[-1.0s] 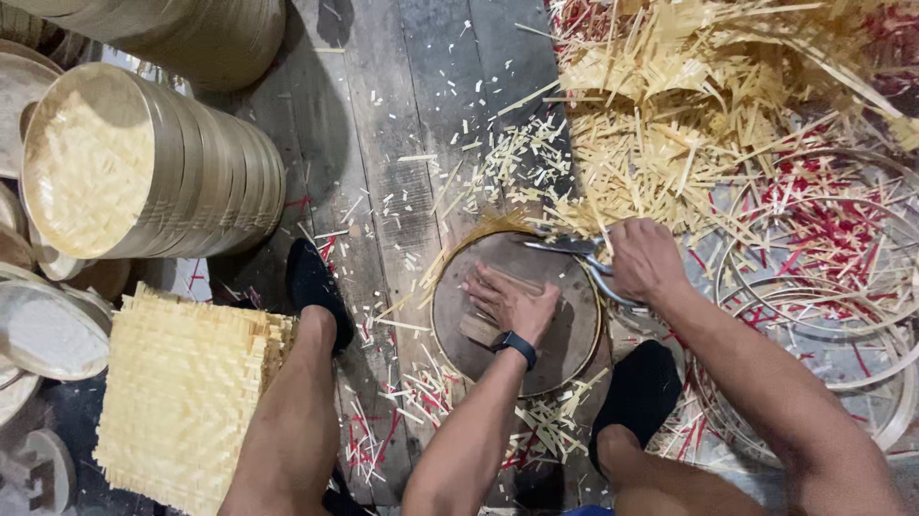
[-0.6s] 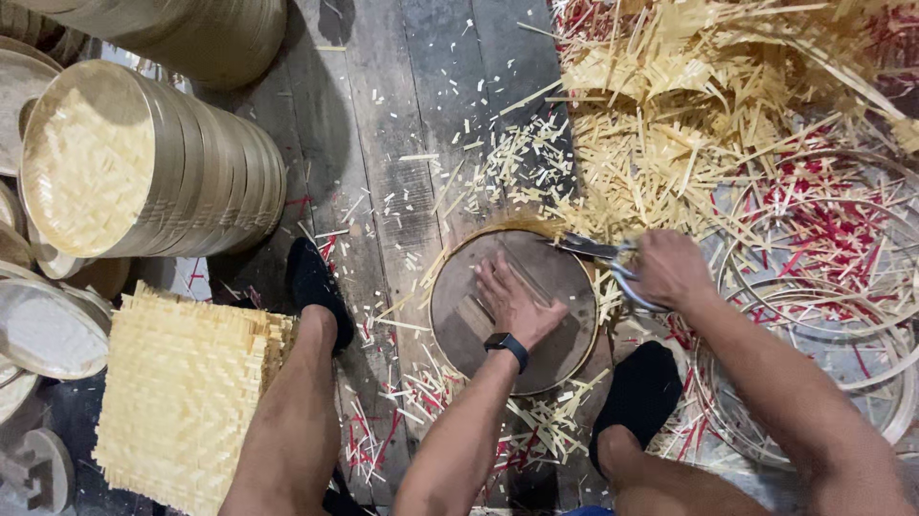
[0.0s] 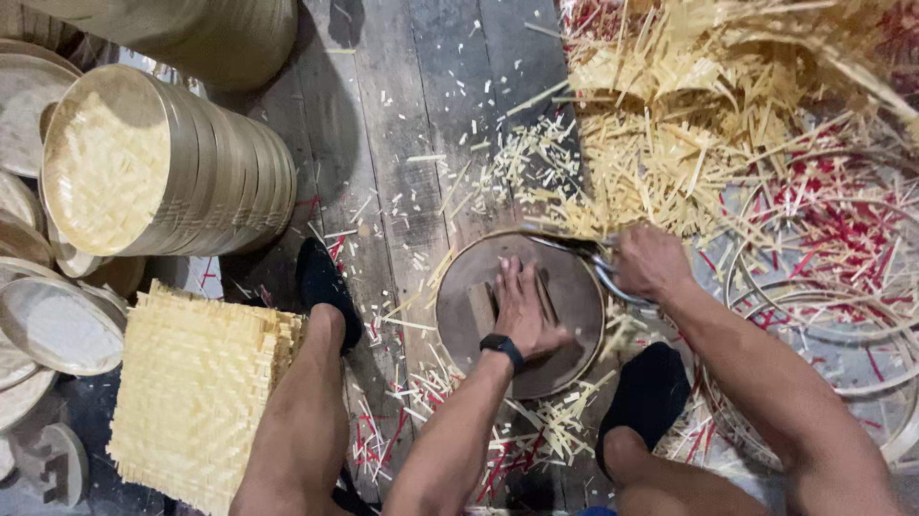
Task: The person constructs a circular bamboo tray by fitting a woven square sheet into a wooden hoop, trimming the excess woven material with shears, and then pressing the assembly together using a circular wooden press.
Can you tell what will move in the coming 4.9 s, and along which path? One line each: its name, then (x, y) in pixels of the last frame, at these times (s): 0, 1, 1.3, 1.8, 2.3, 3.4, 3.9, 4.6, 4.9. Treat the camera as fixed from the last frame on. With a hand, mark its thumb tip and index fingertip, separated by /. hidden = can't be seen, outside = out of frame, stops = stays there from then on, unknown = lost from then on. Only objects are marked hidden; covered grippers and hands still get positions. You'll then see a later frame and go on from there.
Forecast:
metal shears: (592, 257) (593, 253) (613, 258) (625, 253) (649, 221) (671, 210) stops
round wooden press with two handles: (520, 314) (521, 313) (516, 315) (520, 320) (526, 319) (535, 320) (527, 315) (532, 305) (533, 284)
round woven bamboo tray: (520, 314) (521, 313) (516, 315) (520, 320) (526, 319) (535, 320) (527, 315) (532, 305) (533, 284)
left hand: (564, 331)/(532, 258) (549, 333)/(551, 280) (539, 343)/(558, 304) (532, 366)/(569, 319) (549, 363)/(575, 325) (517, 233)/(509, 229) (450, 291)/(445, 294) (489, 350)/(495, 348) (493, 338)/(500, 338)
right hand: (611, 262)/(639, 250) (613, 262)/(633, 246) (620, 267)/(644, 248) (637, 265)/(660, 258) (645, 236)/(683, 231) (605, 312)/(618, 316) (605, 320)/(613, 320) (612, 301)/(612, 304) (612, 289)/(615, 296)

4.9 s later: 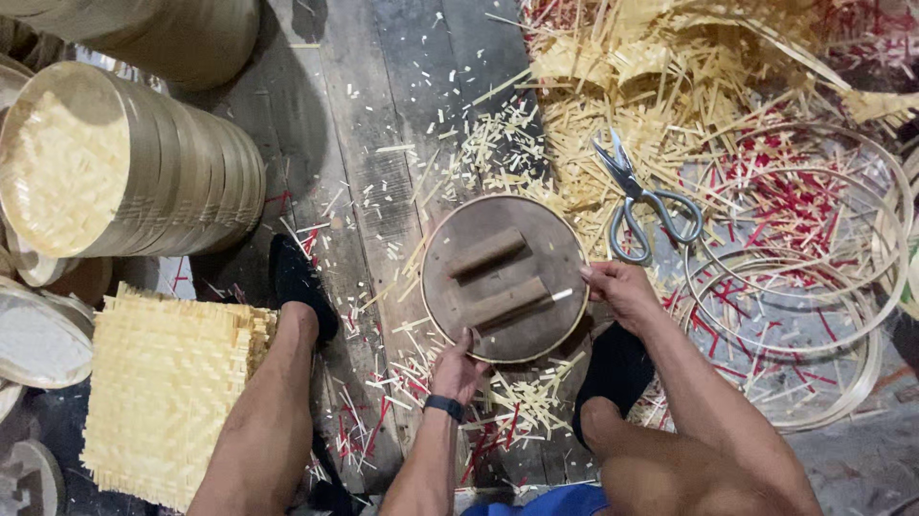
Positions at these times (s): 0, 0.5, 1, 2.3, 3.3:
round wooden press with two handles: (505, 278) (506, 275) (504, 246) (499, 253) (488, 261)
round woven bamboo tray: (505, 278) (506, 275) (495, 236) (403, 239) (482, 211)
left hand: (469, 333)/(476, 333) (478, 336)/(475, 324) (455, 311)/(442, 269) (283, 218)/(317, 240) (489, 308)/(504, 277)
right hand: (582, 280)/(585, 286) (576, 290)/(586, 287) (552, 235)/(527, 228) (570, 270)/(530, 269) (576, 323)/(581, 320)

